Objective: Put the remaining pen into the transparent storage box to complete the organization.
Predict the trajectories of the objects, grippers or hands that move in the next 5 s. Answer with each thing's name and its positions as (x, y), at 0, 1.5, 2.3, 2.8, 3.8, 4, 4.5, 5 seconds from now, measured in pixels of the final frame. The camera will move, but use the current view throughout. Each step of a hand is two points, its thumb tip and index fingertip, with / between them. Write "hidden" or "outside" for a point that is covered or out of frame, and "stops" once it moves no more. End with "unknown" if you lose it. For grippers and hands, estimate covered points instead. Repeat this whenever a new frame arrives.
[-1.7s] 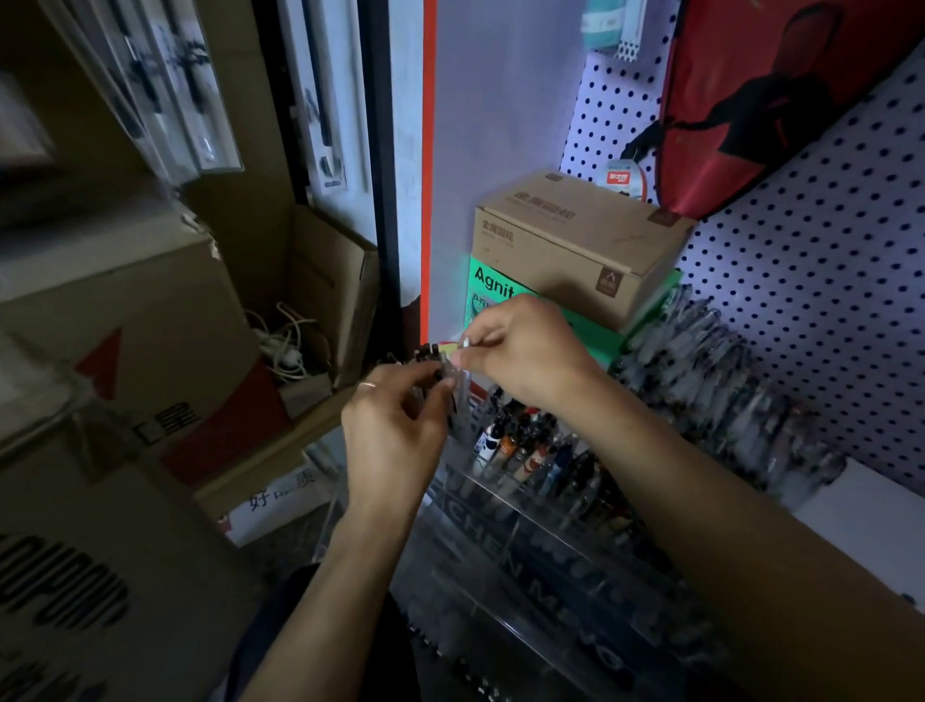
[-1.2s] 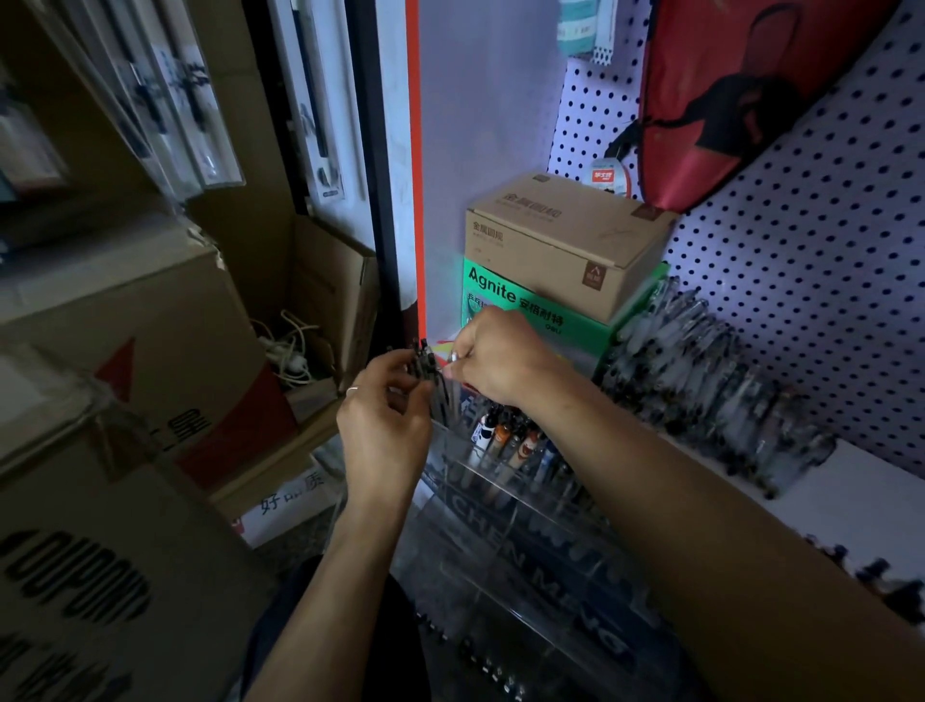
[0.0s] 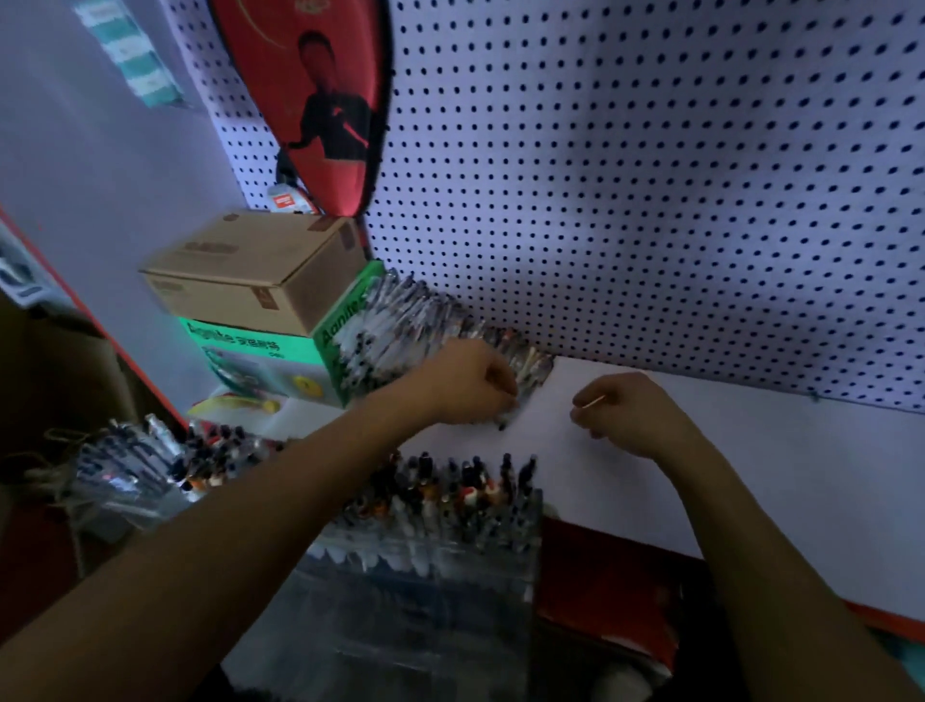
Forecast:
clear pen with white grip: hidden (568, 380) (314, 356) (19, 455) (121, 463) hidden hidden hidden
clear pen with black clicker: hidden (590, 381) (408, 352) (141, 391) (156, 450) (154, 455) hidden hidden
left hand: (512, 395)/(514, 395) (558, 404)/(534, 406) (322, 371)/(321, 343) (54, 470)/(33, 454) (102, 442)/(94, 431) (105, 462)/(48, 435) (89, 475)/(79, 430) (66, 456)/(57, 413)
right hand: (566, 413)/(572, 409) (605, 381)/(605, 395) (431, 309)/(430, 313) (144, 347)/(152, 357) (149, 452)/(179, 435) (151, 463)/(180, 450) (117, 486)/(148, 407) (123, 477)/(132, 428)

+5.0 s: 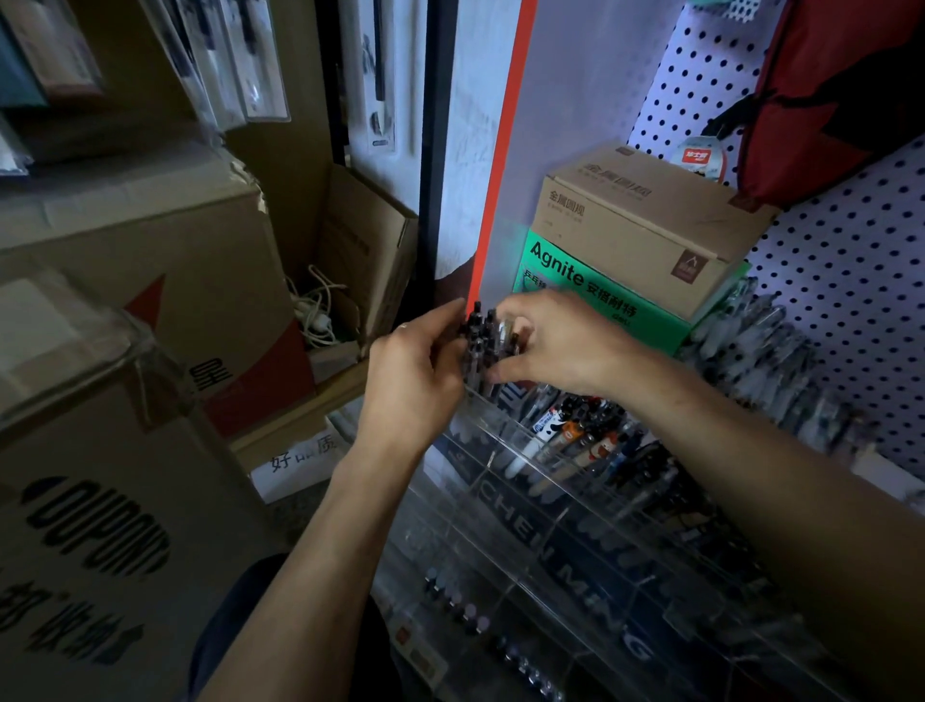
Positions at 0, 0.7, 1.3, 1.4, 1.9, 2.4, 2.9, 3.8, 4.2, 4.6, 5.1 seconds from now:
clear pen with dark clip: hidden hidden hidden hidden hidden hidden hidden (896, 445) outside (772, 403) (490, 339)
clear pen with white grip: (905, 523) (905, 523) (905, 523) (905, 523) (905, 523) (907, 551) outside outside outside (914, 452) (618, 314)
left hand: (454, 336)/(460, 291) (468, 361)/(459, 304) (664, 401)/(669, 402) (739, 426)/(755, 432) outside/(921, 479) (877, 473)/(900, 484) (871, 458)/(874, 450) (893, 445)/(885, 456) outside (773, 400)/(782, 395) (492, 351)/(492, 342)
right hand: (479, 378)/(488, 331) (498, 383)/(490, 321) (698, 385)/(698, 353) (786, 410)/(788, 383) outside outside/(918, 536) outside/(923, 544) outside outside (919, 431)/outside (610, 324)/(624, 310)

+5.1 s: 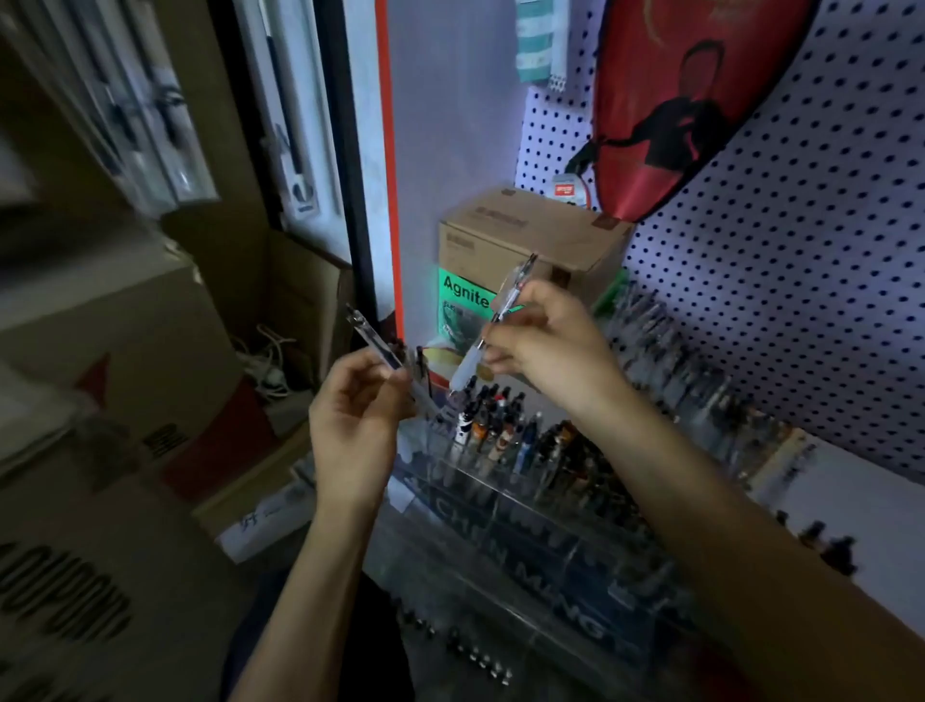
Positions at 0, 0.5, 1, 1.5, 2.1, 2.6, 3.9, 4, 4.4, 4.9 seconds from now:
clear pen with white grip: (491, 326) (432, 384) hidden hidden hidden hidden hidden hidden hidden hidden
cream pen with orange clicker: (773, 468) (773, 468) (773, 468) (773, 468) (773, 468) (789, 459) (492, 347) (445, 350) (387, 355) (391, 401)
clear pen with grey grip: (791, 475) (791, 475) (791, 475) (791, 475) (820, 515) (863, 519) (600, 354) (546, 343) (461, 320) (417, 381)
left hand: (398, 372)/(395, 364) (400, 385)/(391, 373) (558, 389)/(569, 384) (768, 424)/(780, 425) (790, 451)/(782, 456) (794, 463)/(796, 445) (499, 353)/(504, 358) (449, 347)/(449, 363) (397, 365)/(400, 366) (401, 367)/(388, 359)
right hand: (489, 335)/(494, 322) (446, 361)/(444, 350) (637, 398)/(628, 389) (829, 455)/(806, 448) (848, 497)/(837, 501) (857, 509)/(879, 491) (589, 367)/(593, 338) (537, 361)/(532, 336) (447, 341)/(459, 340) (430, 357)/(427, 347)

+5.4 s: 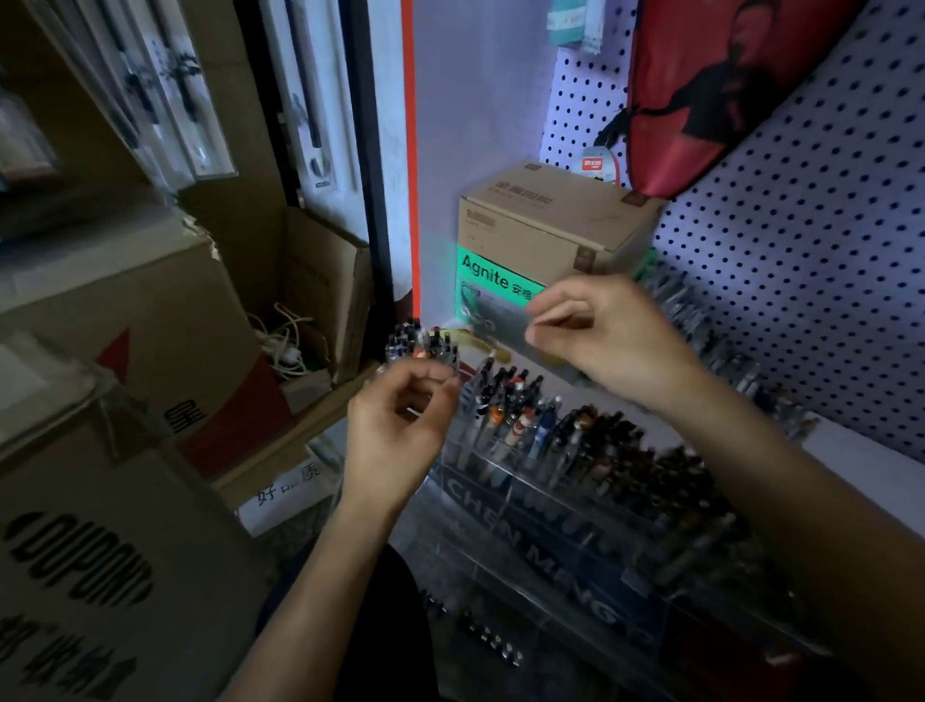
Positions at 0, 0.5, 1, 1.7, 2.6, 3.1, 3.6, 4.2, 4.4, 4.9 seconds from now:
clear pen with white grip: hidden hidden hidden (828, 455) (822, 471) (857, 391) (615, 336) (406, 333) (404, 327) (412, 360)
peach pen with orange clicker: hidden hidden outside outside outside outside (829, 367) (473, 311) (452, 333) (442, 363)
left hand: (453, 380)/(456, 380) (764, 394)/(778, 390) (810, 453)/(800, 448) (819, 482)/(771, 463) (803, 479)/(796, 473) (862, 380)/(878, 389) (605, 341)/(615, 343) (413, 348)/(407, 334) (421, 346)/(409, 336) (424, 342)/(418, 345)
right hand: (525, 334)/(521, 316) (858, 395)/(848, 396) (863, 482)/(859, 474) (871, 487)/(857, 489) (862, 476)/(902, 498) outside/(922, 408) (740, 303)/(732, 309) (480, 280)/(485, 279) (458, 308)/(462, 307) (446, 358)/(450, 353)

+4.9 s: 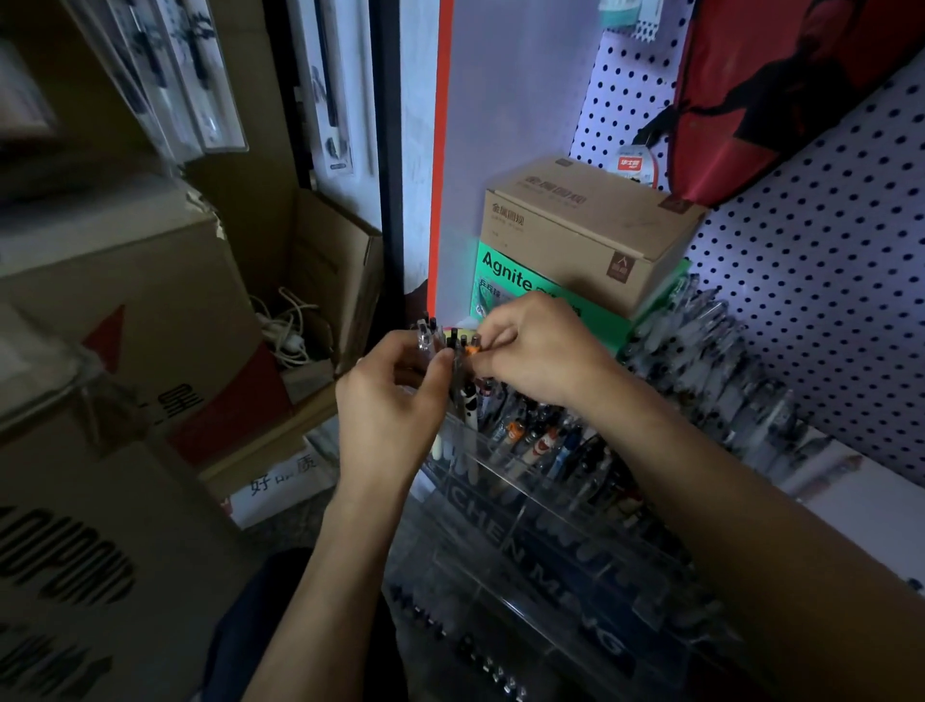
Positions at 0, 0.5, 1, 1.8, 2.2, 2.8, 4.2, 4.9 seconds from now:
peach pen with orange clicker: (471, 376) (470, 395) hidden hidden hidden hidden hidden hidden
clear pen with white grip: hidden hidden hidden hidden hidden hidden (865, 500) (880, 397)
pink pen: (827, 479) (827, 479) (827, 479) (827, 479) (827, 479) (827, 479) (833, 510) (913, 476)
left hand: (445, 346)/(437, 349) (439, 353)/(432, 340) (439, 375)/(417, 330) (443, 357)/(442, 332) (682, 413)/(708, 410) (848, 477)/(829, 478) (845, 514)/(832, 511) (895, 376)/(895, 370)
right hand: (465, 364)/(471, 359) (482, 380)/(479, 379) (449, 384)/(451, 330) (505, 357)/(501, 317) (752, 414)/(752, 395) (900, 545)/(881, 527) (909, 523)/(891, 532) outside

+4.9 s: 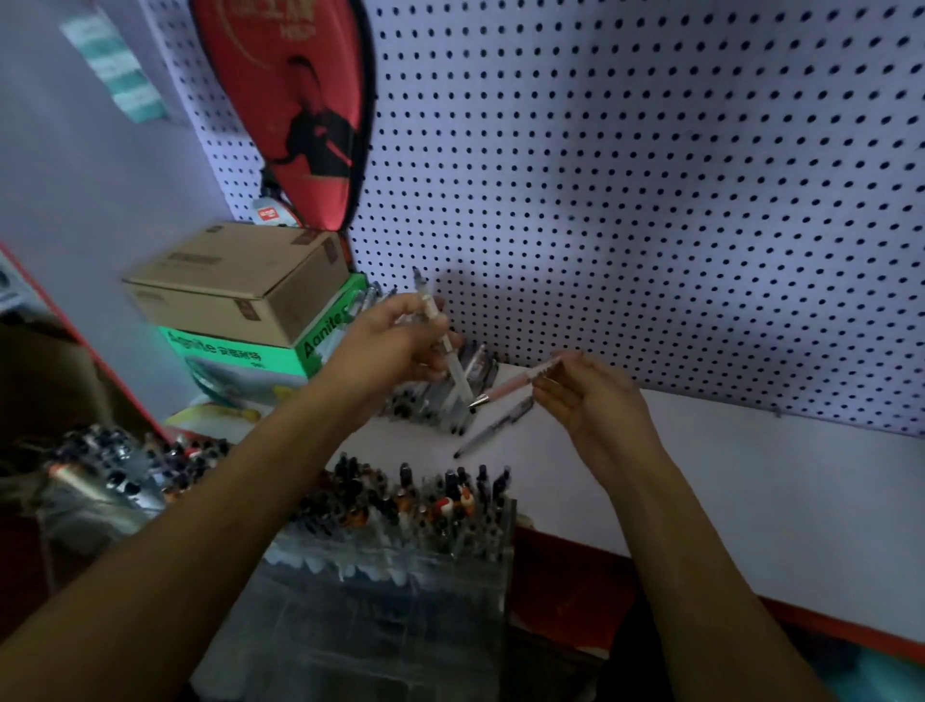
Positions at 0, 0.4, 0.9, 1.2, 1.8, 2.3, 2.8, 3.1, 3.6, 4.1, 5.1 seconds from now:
clear pen with white grip: (444, 340) (198, 397) outside outside (35, 476) hidden hidden hidden hidden hidden hidden
pink pen: (517, 382) (356, 354) (141, 379) (122, 382) (130, 464) hidden hidden hidden hidden hidden hidden
clear pen with black tip: (494, 428) (494, 428) (494, 428) (494, 428) (494, 428) (494, 428) (494, 428) (494, 428) (494, 428) (494, 428) (529, 447)
left hand: (440, 323)/(446, 317) (178, 379)/(166, 379) outside outside (12, 447)/(7, 434) (128, 476)/(112, 465) (109, 472)/(101, 469) (120, 451)/(118, 455) (403, 392)/(403, 389) (466, 394)/(459, 398) (488, 396)/(485, 389)
right hand: (564, 353)/(548, 360) (410, 337)/(393, 342) (179, 344)/(161, 350) (126, 336)/(107, 344) (126, 452)/(121, 452) (110, 451)/(115, 439) (123, 453)/(119, 443) (185, 405)/(172, 390) (477, 367)/(465, 360) (532, 417)/(511, 387) (531, 419)/(541, 419)

